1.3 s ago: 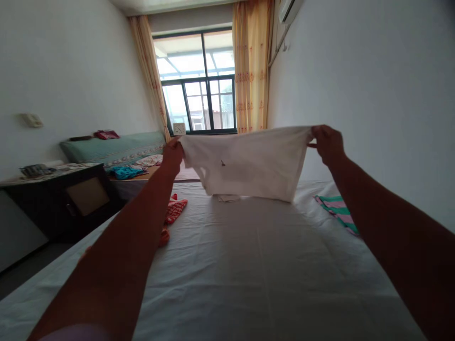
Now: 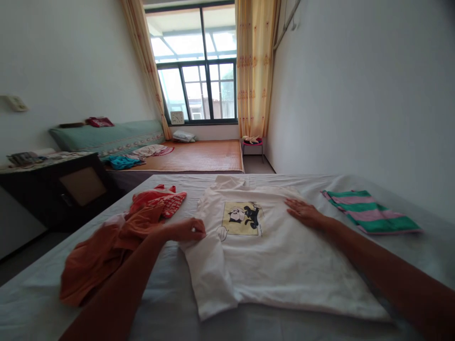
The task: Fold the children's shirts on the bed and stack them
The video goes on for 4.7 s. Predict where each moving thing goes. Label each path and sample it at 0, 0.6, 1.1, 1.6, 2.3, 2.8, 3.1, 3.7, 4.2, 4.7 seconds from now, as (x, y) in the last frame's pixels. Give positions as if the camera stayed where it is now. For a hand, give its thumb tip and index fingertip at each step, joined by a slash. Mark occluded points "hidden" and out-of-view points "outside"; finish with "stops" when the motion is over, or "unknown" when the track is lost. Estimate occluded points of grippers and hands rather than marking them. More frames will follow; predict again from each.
white cartoon T-shirt: (263, 242) (261, 240) (261, 240) (261, 240) (261, 240) (263, 240) (263, 237) (262, 218) (261, 217) (257, 215)
left hand: (207, 237)/(205, 241) (211, 223)/(211, 209) (211, 221)/(211, 209) (211, 220)/(211, 209) (209, 226)/(211, 216) (196, 263)/(207, 254) (187, 258)/(190, 256) (200, 209)/(200, 208) (200, 224)/(202, 209) (200, 221)/(200, 209)
right hand: (286, 214)/(282, 205) (252, 218)/(244, 210) (249, 200)/(245, 196) (258, 203)/(258, 194) (307, 268)/(291, 243) (353, 326)/(337, 304) unknown

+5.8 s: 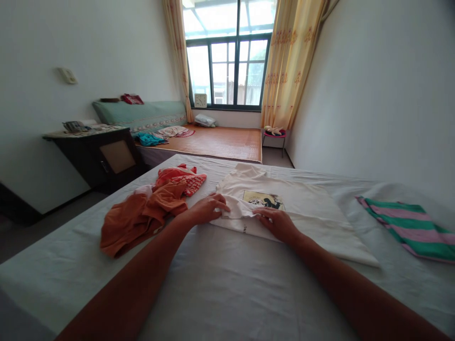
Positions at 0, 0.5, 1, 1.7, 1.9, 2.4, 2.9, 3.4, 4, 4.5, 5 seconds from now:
white cartoon T-shirt: (284, 208) (289, 210) (277, 210) (277, 212) (272, 210) (273, 213) (281, 216) (281, 213) (287, 211) (285, 213) (284, 213)
left hand: (221, 214)/(232, 212) (229, 207)/(238, 204) (238, 220)/(241, 207) (237, 219)/(240, 207) (236, 221)/(240, 207) (227, 204)/(235, 204) (226, 178)/(235, 176) (230, 161)/(230, 161) (236, 179)/(237, 180) (229, 175)/(227, 176) (224, 181)/(227, 186)
right hand: (258, 216)/(252, 214) (254, 224)/(246, 211) (285, 216)/(281, 203) (269, 174)/(272, 174) (258, 174)/(261, 170) (276, 197)/(267, 197) (315, 190)/(305, 184) (321, 179)/(321, 177) (339, 196)/(337, 195) (344, 201)/(336, 199) (338, 205)/(324, 196)

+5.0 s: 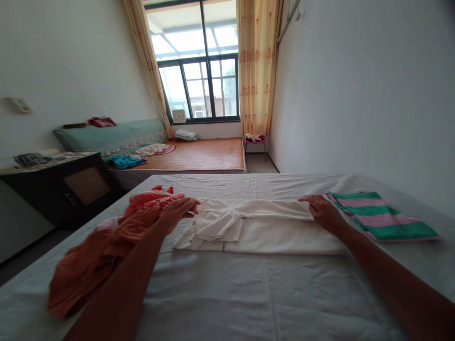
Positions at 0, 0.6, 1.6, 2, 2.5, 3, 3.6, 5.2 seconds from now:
left hand: (194, 203)/(200, 206) (208, 224)/(214, 219) (208, 226)/(214, 219) (187, 253)/(200, 241) (200, 239)/(202, 238) (200, 214)/(201, 208) (226, 235)/(229, 219) (224, 235)/(230, 223)
right hand: (308, 207)/(296, 200) (266, 229)/(259, 223) (237, 227)/(227, 221) (235, 226)/(230, 226) (235, 217)/(234, 218) (237, 213)/(238, 209) (228, 234)/(225, 220) unknown

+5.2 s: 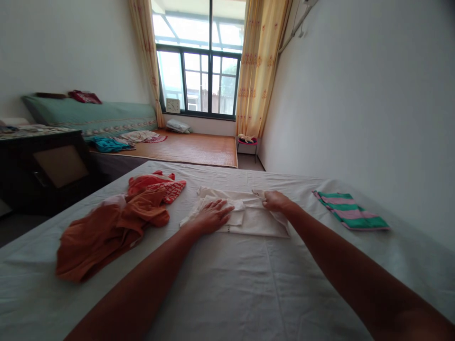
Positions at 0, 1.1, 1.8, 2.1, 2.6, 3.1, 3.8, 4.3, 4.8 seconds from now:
white cartoon T-shirt: hidden (244, 213) (221, 210) (217, 209) (215, 210) (216, 208) (287, 211) (356, 203) (344, 205)
left hand: (230, 217)/(233, 208) (228, 217)/(233, 209) (220, 202)/(217, 190) (204, 206)/(212, 193) (209, 202)/(213, 195) (209, 204)/(210, 197) (210, 204)/(211, 200) (211, 203)/(211, 198) (211, 206)/(213, 202)

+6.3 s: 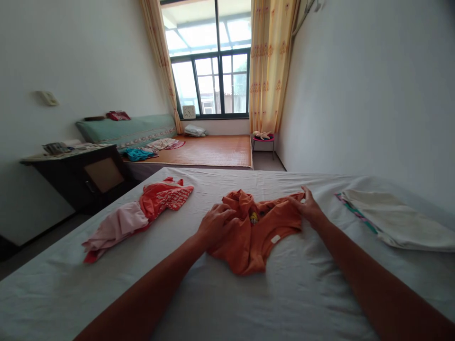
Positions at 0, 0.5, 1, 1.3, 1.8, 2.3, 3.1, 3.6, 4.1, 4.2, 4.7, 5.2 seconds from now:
orange cartoon T-shirt: (250, 227) (249, 214) (253, 228) (256, 250) (254, 252) (263, 230) (263, 210) (248, 204) (263, 219) (264, 219) (261, 222) (259, 219)
left hand: (237, 222)/(238, 216) (227, 213)/(227, 220) (235, 219)/(239, 215) (225, 207)/(228, 205) (234, 216)/(236, 208) (211, 192)/(211, 191) (224, 213)/(230, 214) (203, 208)/(206, 209) (213, 232)/(219, 232) (212, 235)/(219, 235) (217, 199)/(218, 194) (219, 181)/(224, 179)
right hand: (291, 199)/(297, 187) (301, 195)/(302, 183) (250, 241)/(249, 228) (262, 279)/(250, 279) (275, 219)/(272, 197) (312, 185)/(304, 175) (293, 203)/(294, 205) (283, 227)/(280, 215) unknown

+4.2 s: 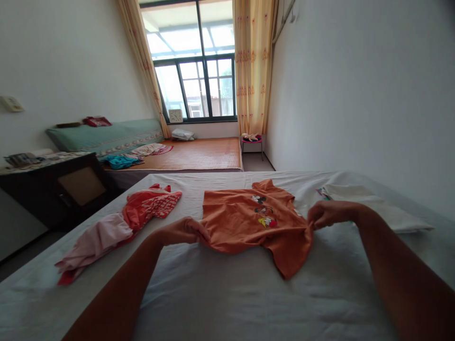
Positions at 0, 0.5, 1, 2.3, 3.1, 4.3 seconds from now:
orange cartoon T-shirt: (252, 220) (251, 222) (249, 219) (256, 222) (250, 207) (251, 210)
left hand: (200, 239)/(208, 239) (206, 203)/(207, 198) (208, 185)/(213, 182) (203, 230)/(204, 231) (203, 205)/(208, 198) (215, 230)/(232, 230)
right hand: (316, 228)/(313, 226) (281, 190)/(283, 193) (273, 178)/(270, 174) unknown

